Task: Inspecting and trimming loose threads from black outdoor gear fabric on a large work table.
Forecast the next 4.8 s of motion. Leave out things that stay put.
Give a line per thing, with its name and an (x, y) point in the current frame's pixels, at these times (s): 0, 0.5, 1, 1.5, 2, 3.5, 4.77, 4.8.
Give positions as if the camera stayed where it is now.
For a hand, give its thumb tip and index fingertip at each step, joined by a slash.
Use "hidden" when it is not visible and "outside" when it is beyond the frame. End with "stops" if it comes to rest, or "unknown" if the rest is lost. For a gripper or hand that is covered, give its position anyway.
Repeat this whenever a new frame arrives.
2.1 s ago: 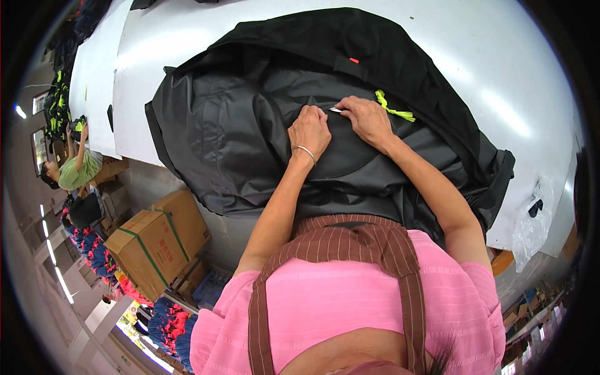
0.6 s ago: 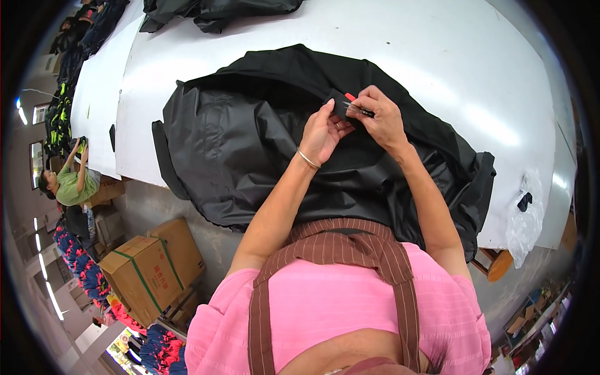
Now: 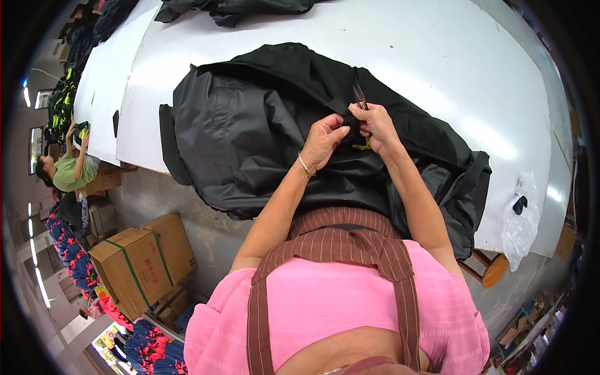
large black fabric cover: (323, 142) (320, 146) (316, 144) (315, 141) (312, 137) (314, 137) (326, 139) (326, 140)
thread snips with neon yellow ribbon: (361, 101) (361, 122) (355, 108) (359, 106) (359, 123) (379, 104) (381, 114) (384, 114)
left hand: (349, 129)/(345, 128) (339, 122)/(341, 117) (340, 126)/(337, 124) (334, 127)/(338, 119) (332, 103)/(335, 115) (324, 105)/(337, 93) (353, 119)/(359, 120) (352, 118)/(359, 119)
right hand: (348, 105)/(353, 113) (348, 121)/(352, 120) (344, 107)/(342, 103) (346, 109)/(345, 102) (344, 122)/(345, 116) (364, 104)/(356, 99) (362, 116)/(362, 109) (366, 115)/(366, 107)

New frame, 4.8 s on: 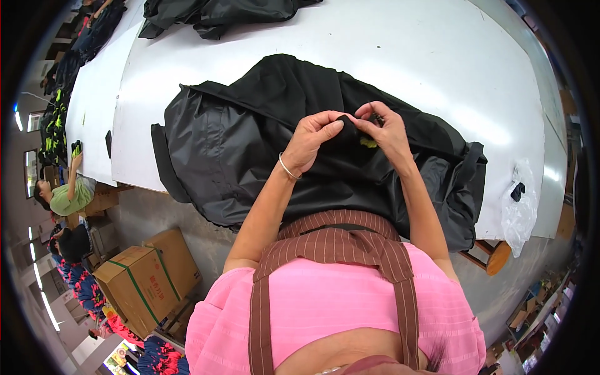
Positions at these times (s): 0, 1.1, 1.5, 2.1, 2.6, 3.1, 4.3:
large black fabric cover: (321, 150) (324, 151) (323, 151) (322, 150) (314, 149) (298, 154) (273, 155)
thread snips with neon yellow ribbon: (377, 119) (371, 128) (370, 128) (367, 124) (366, 125) (369, 123) (329, 118)
right hand: (358, 122)/(358, 112) (368, 129)/(371, 121) (368, 129)/(370, 121) (365, 126)/(367, 117) (365, 125)/(367, 116) (363, 128)/(365, 111) (322, 121)/(312, 105)

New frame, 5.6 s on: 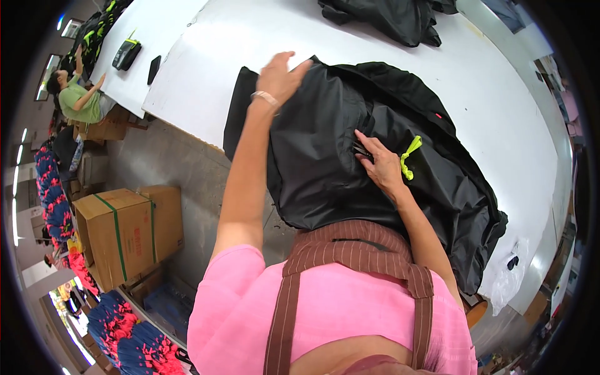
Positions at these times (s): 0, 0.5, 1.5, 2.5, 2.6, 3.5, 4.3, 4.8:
large black fabric cover: (375, 150) (376, 156) (371, 163) (373, 160) (375, 139) (417, 142) (407, 178) (399, 161)
thread snips with neon yellow ribbon: (364, 152) (373, 122) (341, 117) (408, 79) (427, 53) (494, 160) (515, 207) (515, 207)
left hand: (303, 69)/(286, 63) (316, 110)/(319, 105) (328, 116)/(332, 122) (321, 145)/(316, 111) (332, 143)/(322, 112) (322, 119)/(326, 116) (281, 143)/(271, 121) (398, 188)/(411, 164)
right hand: (359, 157)/(358, 132) (363, 127)/(364, 107) (341, 116)/(345, 112) (389, 88)/(390, 68) (406, 56)/(408, 38) (495, 162)/(496, 149) (517, 249)/(523, 246) (509, 255)/(508, 259)

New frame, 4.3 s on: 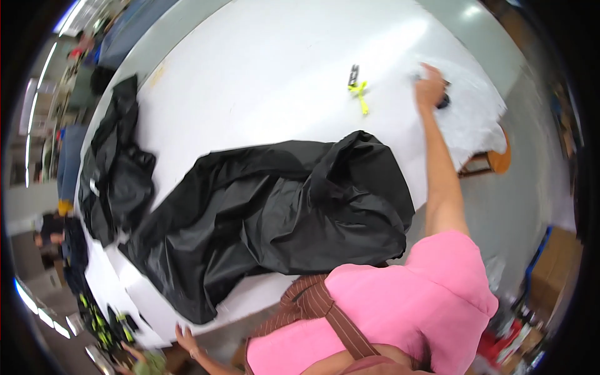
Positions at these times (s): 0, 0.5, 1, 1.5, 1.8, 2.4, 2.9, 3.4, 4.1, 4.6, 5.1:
large black fabric cover: (277, 214) (256, 218) (258, 207) (244, 212) (240, 206) (227, 211) (240, 219) (246, 214) (233, 230) (236, 228) (240, 229)
small dark cloth wad: (443, 98) (440, 88) (443, 90) (257, 288) (257, 280) (256, 294) (194, 289) (214, 269) (143, 297) (153, 289) (153, 293)
left hand: (186, 326)/(176, 321) (233, 283)/(215, 268) (227, 290)/(224, 275) (234, 306)/(234, 297) (229, 312)/(223, 307) (192, 324)/(187, 316) (237, 319)/(232, 315) (150, 265)/(151, 261) (156, 286)/(154, 283) (154, 283)/(158, 279) (166, 287)/(166, 284)
right hand: (423, 80)/(422, 67) (438, 81)/(444, 82) (446, 73)/(441, 71) (268, 279)/(261, 270) (267, 265)/(255, 259) (273, 266)/(271, 261) (204, 277)/(204, 269) (223, 263)/(225, 259) (150, 288)/(148, 285) (157, 277)/(160, 273) (159, 287)/(158, 284)

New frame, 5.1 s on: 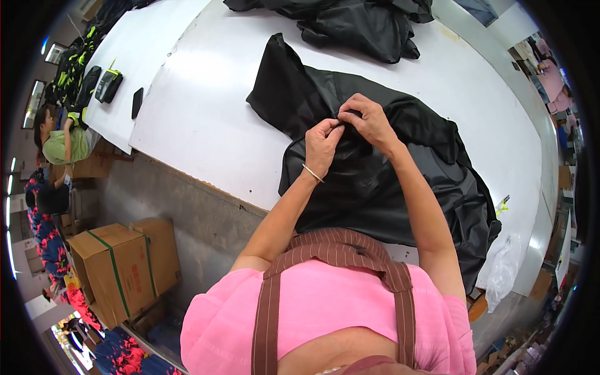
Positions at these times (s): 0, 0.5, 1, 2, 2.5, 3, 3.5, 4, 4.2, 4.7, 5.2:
large black fabric cover: (380, 169) (377, 168) (375, 169) (394, 175) (391, 172) (389, 174) (393, 176) (397, 177) (396, 177) (399, 178) (394, 176)
small dark cloth wad: (352, 114) (346, 123) (335, 123) (352, 97) (390, 131) (368, 128) (379, 141) (356, 134) hidden hidden hidden
left hand: (342, 126)/(343, 124) (331, 132)/(332, 134) (326, 135)/(326, 137) (361, 122)/(356, 128) (341, 114)/(353, 115) (337, 122)/(349, 124) (335, 123)/(348, 125) (323, 115)/(338, 116) (317, 91)/(325, 94) (328, 77)/(317, 73) (351, 95)/(343, 88)
right hand: (342, 115)/(342, 112) (342, 125)/(341, 120) (335, 126)/(334, 121) (350, 95)/(346, 95) (378, 125)/(379, 123) (356, 129)/(360, 123) (367, 140)/(369, 138) (355, 135)/(356, 129) (378, 153)/(380, 129) (370, 184)/(365, 161) (365, 195)/(355, 174)

